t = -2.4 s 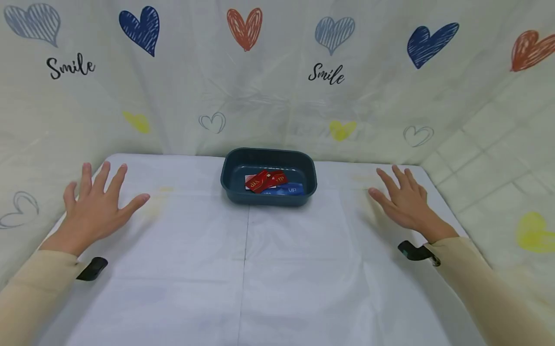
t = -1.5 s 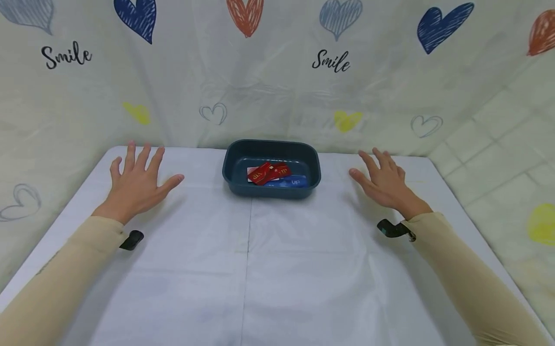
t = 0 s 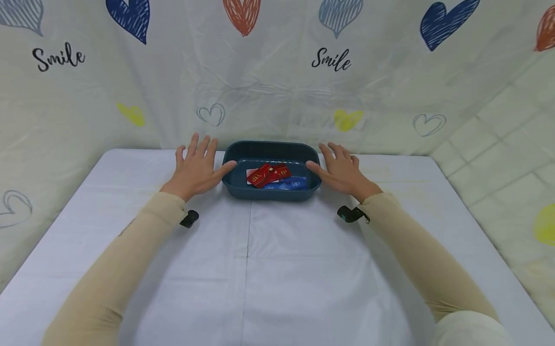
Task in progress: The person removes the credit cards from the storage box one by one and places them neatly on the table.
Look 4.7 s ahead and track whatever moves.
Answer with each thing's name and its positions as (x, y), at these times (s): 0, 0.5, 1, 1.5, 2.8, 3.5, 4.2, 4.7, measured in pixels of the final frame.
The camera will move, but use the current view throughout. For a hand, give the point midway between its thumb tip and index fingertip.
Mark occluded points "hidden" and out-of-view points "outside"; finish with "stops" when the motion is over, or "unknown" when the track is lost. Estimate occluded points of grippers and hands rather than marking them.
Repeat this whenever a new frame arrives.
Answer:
dark teal storage box: (271, 171) (271, 171) (272, 171) (272, 171) (271, 175) (272, 180) (272, 186) (270, 194)
left hand: (231, 151) (242, 145) (236, 159) (232, 159) (234, 163) (233, 167) (232, 174) (229, 183)
right hand: (322, 153) (312, 149) (316, 158) (319, 159) (319, 165) (320, 172) (322, 178) (323, 187)

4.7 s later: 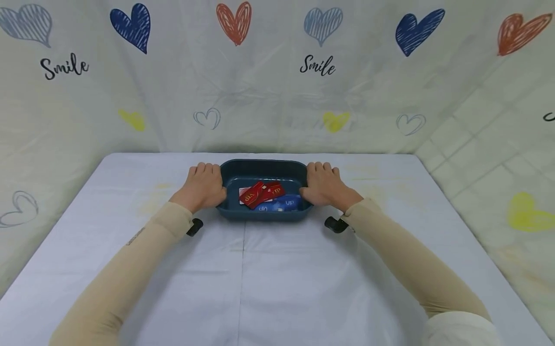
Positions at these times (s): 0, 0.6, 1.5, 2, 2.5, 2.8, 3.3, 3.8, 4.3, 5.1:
dark teal storage box: (264, 190) (263, 197) (265, 205) (268, 212) (275, 217) (283, 219) (292, 230) (295, 238) stops
left hand: (225, 181) (223, 189) (222, 196) (224, 203) (231, 208) (237, 212) (244, 224) (246, 232) (245, 233) (256, 212)
right hand: (313, 183) (315, 191) (318, 199) (321, 205) (330, 210) (338, 213) (348, 222) (350, 229) stops

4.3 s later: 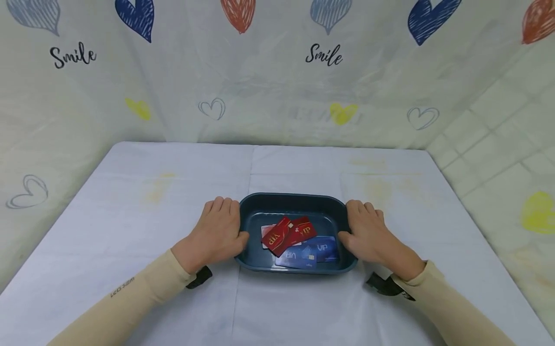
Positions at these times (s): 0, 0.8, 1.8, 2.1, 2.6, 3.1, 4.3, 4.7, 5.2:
left hand: (244, 225) (256, 205) (297, 222) (297, 224) (297, 228) stops

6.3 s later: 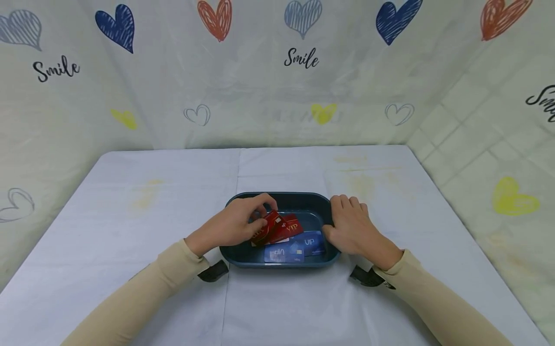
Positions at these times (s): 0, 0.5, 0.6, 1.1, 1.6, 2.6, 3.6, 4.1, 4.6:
red VIP card: (268, 228) (264, 224) (262, 224) (257, 220) (251, 215) (228, 204) (196, 199) (188, 200) (191, 206)
left hand: (278, 218) (271, 214) (269, 214) (263, 209) (255, 206) (229, 193) (195, 188) (187, 189) (189, 195)

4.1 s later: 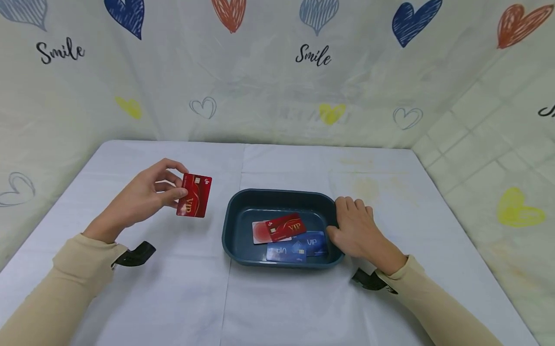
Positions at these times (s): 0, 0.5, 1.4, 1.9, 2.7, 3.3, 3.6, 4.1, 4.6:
red VIP card: (194, 195) (197, 200) (205, 201) (208, 202) (211, 204) (213, 206) (220, 208) stops
left hand: (193, 184) (194, 190) (204, 193) (208, 193) (211, 197) (212, 197) (208, 192) (209, 185) (220, 181)

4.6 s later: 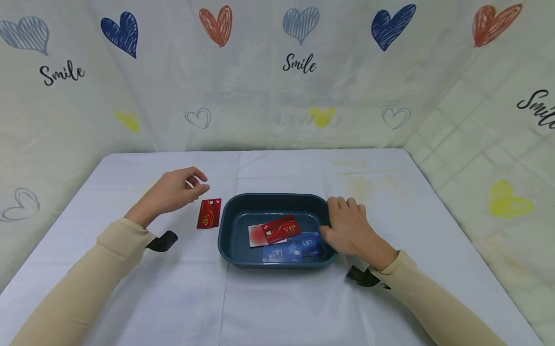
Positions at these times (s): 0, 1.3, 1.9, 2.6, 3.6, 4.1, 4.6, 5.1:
left hand: (213, 186) (268, 192) (286, 203) (301, 216) (297, 223) (295, 226) (295, 227) (295, 232)

